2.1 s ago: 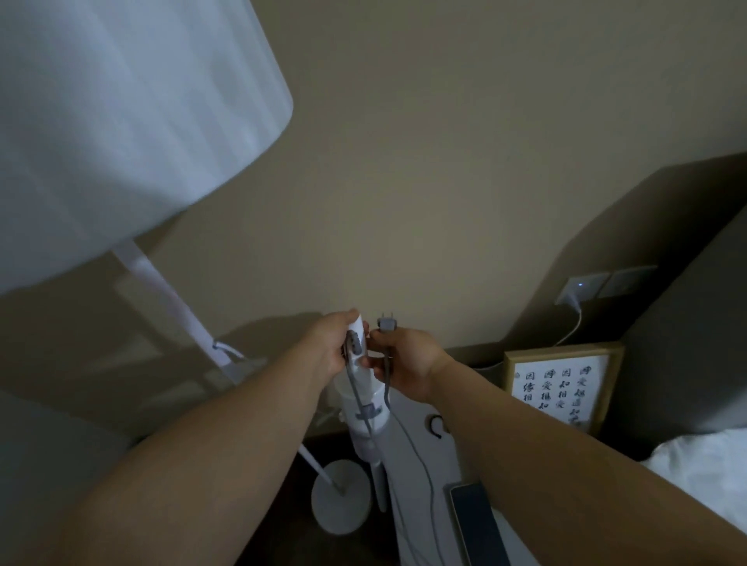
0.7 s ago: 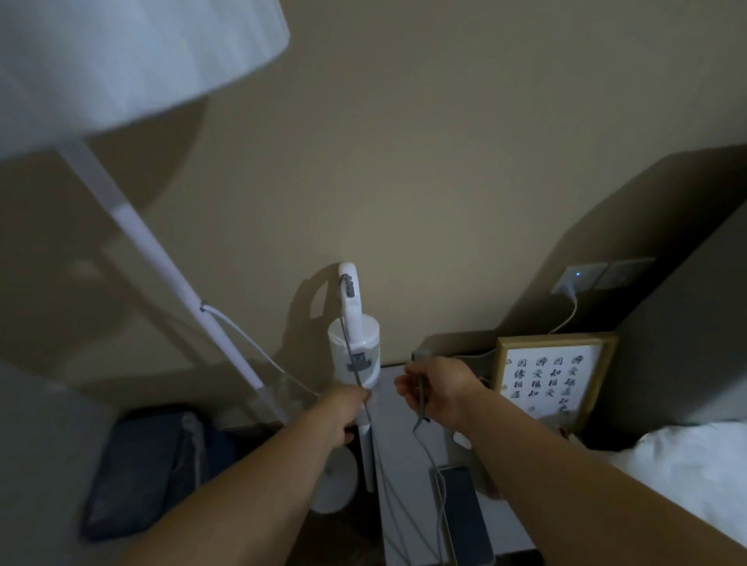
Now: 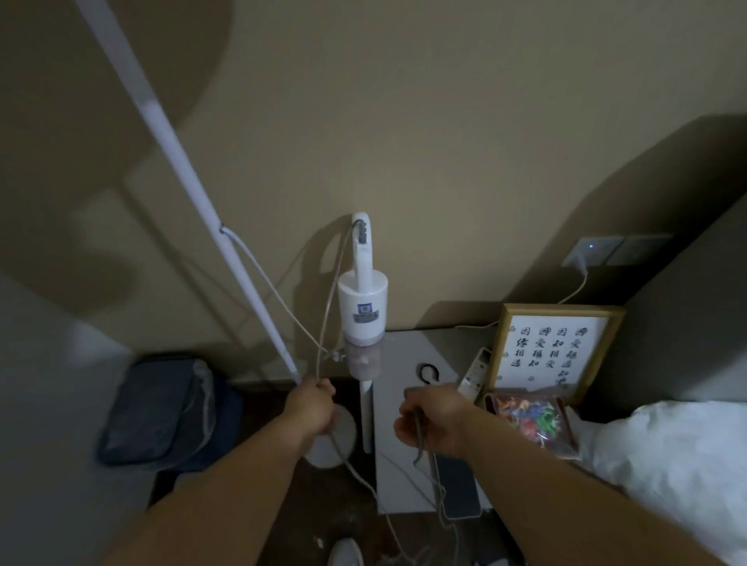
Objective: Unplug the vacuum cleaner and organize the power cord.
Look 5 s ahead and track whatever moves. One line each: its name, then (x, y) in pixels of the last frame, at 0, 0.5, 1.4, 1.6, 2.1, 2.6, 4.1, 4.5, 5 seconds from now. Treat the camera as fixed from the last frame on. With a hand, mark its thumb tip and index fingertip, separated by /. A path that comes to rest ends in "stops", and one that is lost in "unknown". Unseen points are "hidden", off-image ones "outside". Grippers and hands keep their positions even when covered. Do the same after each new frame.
grey power cord: (362, 476) (278, 420) (244, 375) (296, 236) (208, 449) (110, 369) (183, 445) (128, 525) (118, 326)
left hand: (327, 384)/(336, 392) (257, 306)/(259, 307) (60, 275)/(61, 351) (199, 395)/(237, 473) outside/(99, 255) (185, 369)/(211, 385) outside/(28, 248) (179, 370)/(253, 372) (34, 343)/(21, 449)
right hand: (404, 415)/(401, 409) (270, 523)/(276, 531) (370, 463)/(362, 502) (374, 263)/(335, 325) (278, 493)/(286, 517) (162, 476)/(186, 447) (276, 473)/(291, 484) (142, 541)/(158, 515) (383, 425)/(353, 436)

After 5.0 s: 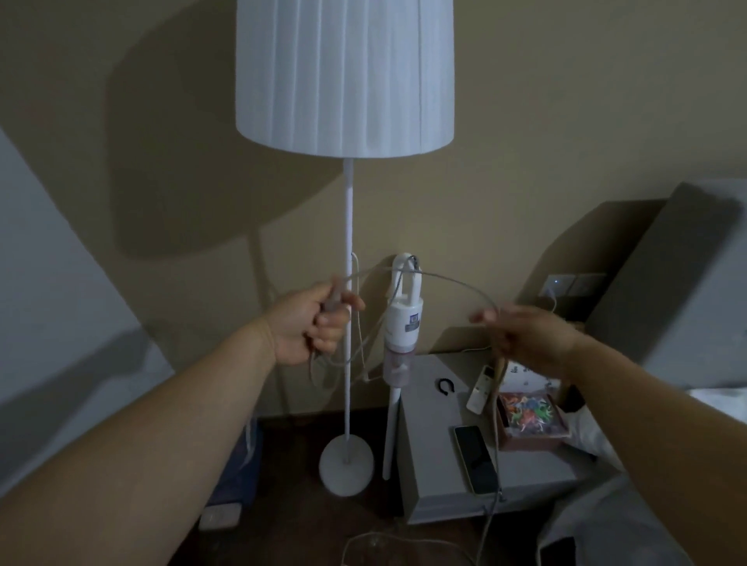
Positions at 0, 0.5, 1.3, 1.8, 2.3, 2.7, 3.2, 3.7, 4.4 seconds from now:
grey power cord: (379, 271) (371, 346) (397, 376) (422, 373) (484, 385) (437, 341) (472, 355) (404, 301) (438, 302)
left hand: (346, 277)/(365, 306) (402, 343)/(410, 366) (433, 307)/(458, 324) (417, 305)/(407, 286) (520, 316)/(549, 362) (458, 300)/(444, 268) (477, 289)/(528, 326) (448, 297)/(423, 259) (464, 223)/(478, 214)
right hand: (484, 317)/(470, 323) (434, 246)/(429, 272) (413, 330)/(425, 352) (535, 437)/(504, 441) (496, 332)/(502, 318) (462, 436)/(477, 442) (479, 298)/(490, 298) (474, 403)/(486, 405) (458, 376)/(470, 402)

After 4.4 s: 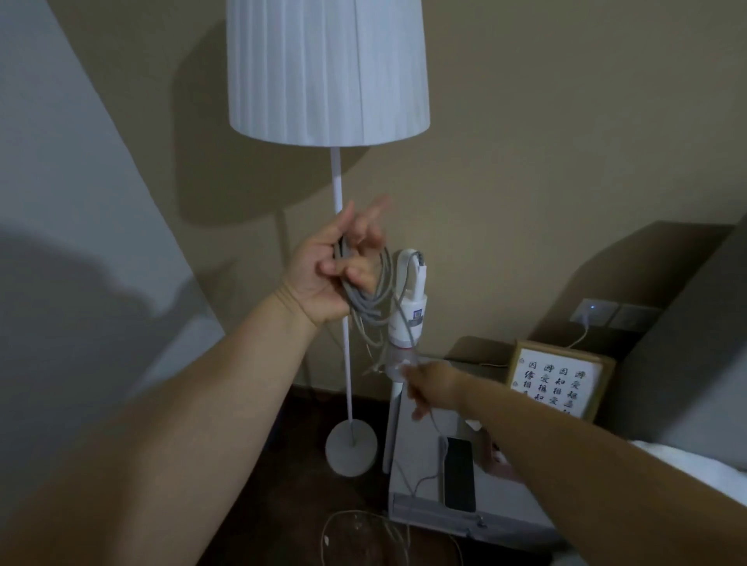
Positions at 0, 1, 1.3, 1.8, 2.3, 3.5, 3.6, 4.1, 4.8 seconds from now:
grey power cord: (369, 289) (375, 308) (320, 285) (369, 319) (333, 296) (368, 353) (382, 344) (351, 290) (375, 340)
left hand: (370, 213)/(407, 208) (388, 258)/(402, 241) (373, 270)/(353, 237) (379, 254)/(424, 285) (387, 293)/(385, 269) (396, 296)/(421, 322) (395, 277)/(435, 323) (365, 254)/(345, 234) (392, 279)/(423, 319)
right hand: (397, 370)/(404, 398) (377, 373)/(380, 384) (379, 394)/(381, 390) (405, 284)/(407, 301) (371, 359)/(378, 369) (405, 294)/(409, 291) (409, 283)/(420, 285) (373, 381)/(377, 385) (418, 288)/(426, 293)

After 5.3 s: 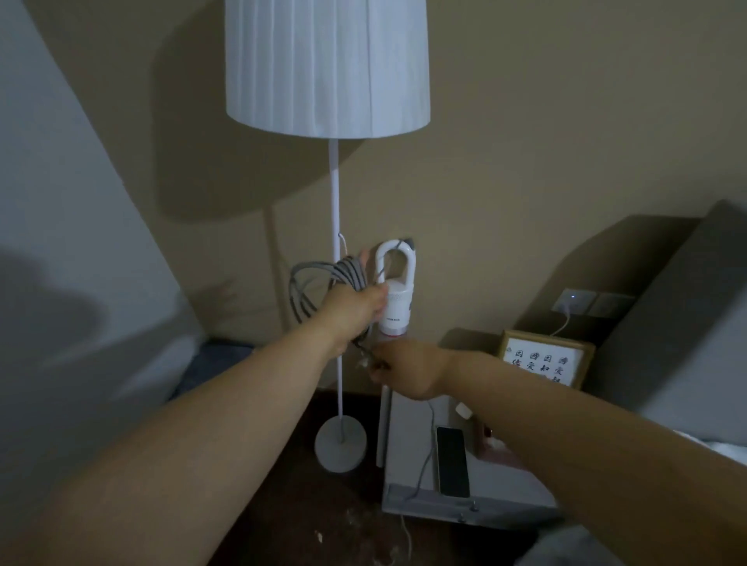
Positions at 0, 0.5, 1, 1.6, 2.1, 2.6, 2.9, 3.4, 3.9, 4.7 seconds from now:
grey power cord: (329, 286) (335, 334) (334, 286) (430, 300) (399, 303) (402, 344) (406, 348) (428, 340) (425, 358) (435, 345)
black velcro cable tie: (441, 385) (441, 385) (441, 385) (441, 385) (441, 385) hidden hidden hidden (443, 372) (460, 348)
left hand: (385, 285)/(378, 260) (349, 271)/(390, 320) (380, 283)/(381, 255) (449, 266)/(469, 252) (435, 313)/(440, 302) (425, 331)/(438, 346) (423, 334)/(425, 337) (433, 321)/(430, 329) (415, 337)/(417, 354) (428, 322)/(427, 342)
right hand: (372, 369)/(374, 370) (431, 240)/(435, 263) (368, 370)/(374, 369) (449, 338)/(461, 356) (438, 344)/(433, 344) (438, 347)/(413, 303) (429, 347)/(409, 325) (441, 327)/(440, 317) (451, 364)/(447, 366) (467, 346)/(466, 356)

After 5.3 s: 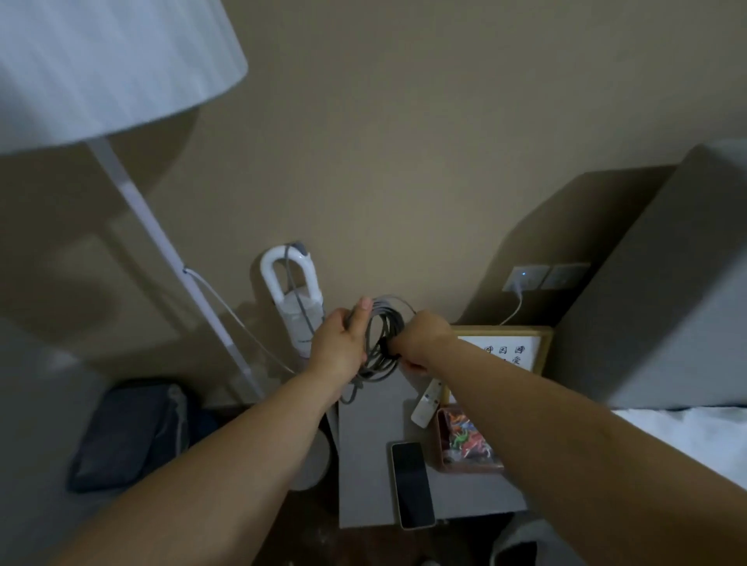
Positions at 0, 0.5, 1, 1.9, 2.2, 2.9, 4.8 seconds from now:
grey power cord: (378, 341) (372, 352) (371, 352) (368, 337) (359, 337) (356, 341) (373, 373)
black velcro cable tie: (390, 347) (357, 291) (359, 288) (360, 281) (358, 278) (354, 311) (368, 392)
left hand: (367, 294)/(363, 332) (365, 290)/(362, 319) (358, 287)/(368, 318) (329, 262)/(355, 292) (348, 282)/(350, 297) (351, 286)/(352, 311) (371, 389)/(368, 385)
right hand: (395, 343)/(404, 361) (365, 323)/(345, 313) (376, 326)/(362, 319) (361, 293)/(353, 285) (354, 293)/(352, 282) (353, 318)/(347, 274) (393, 385)/(386, 381)

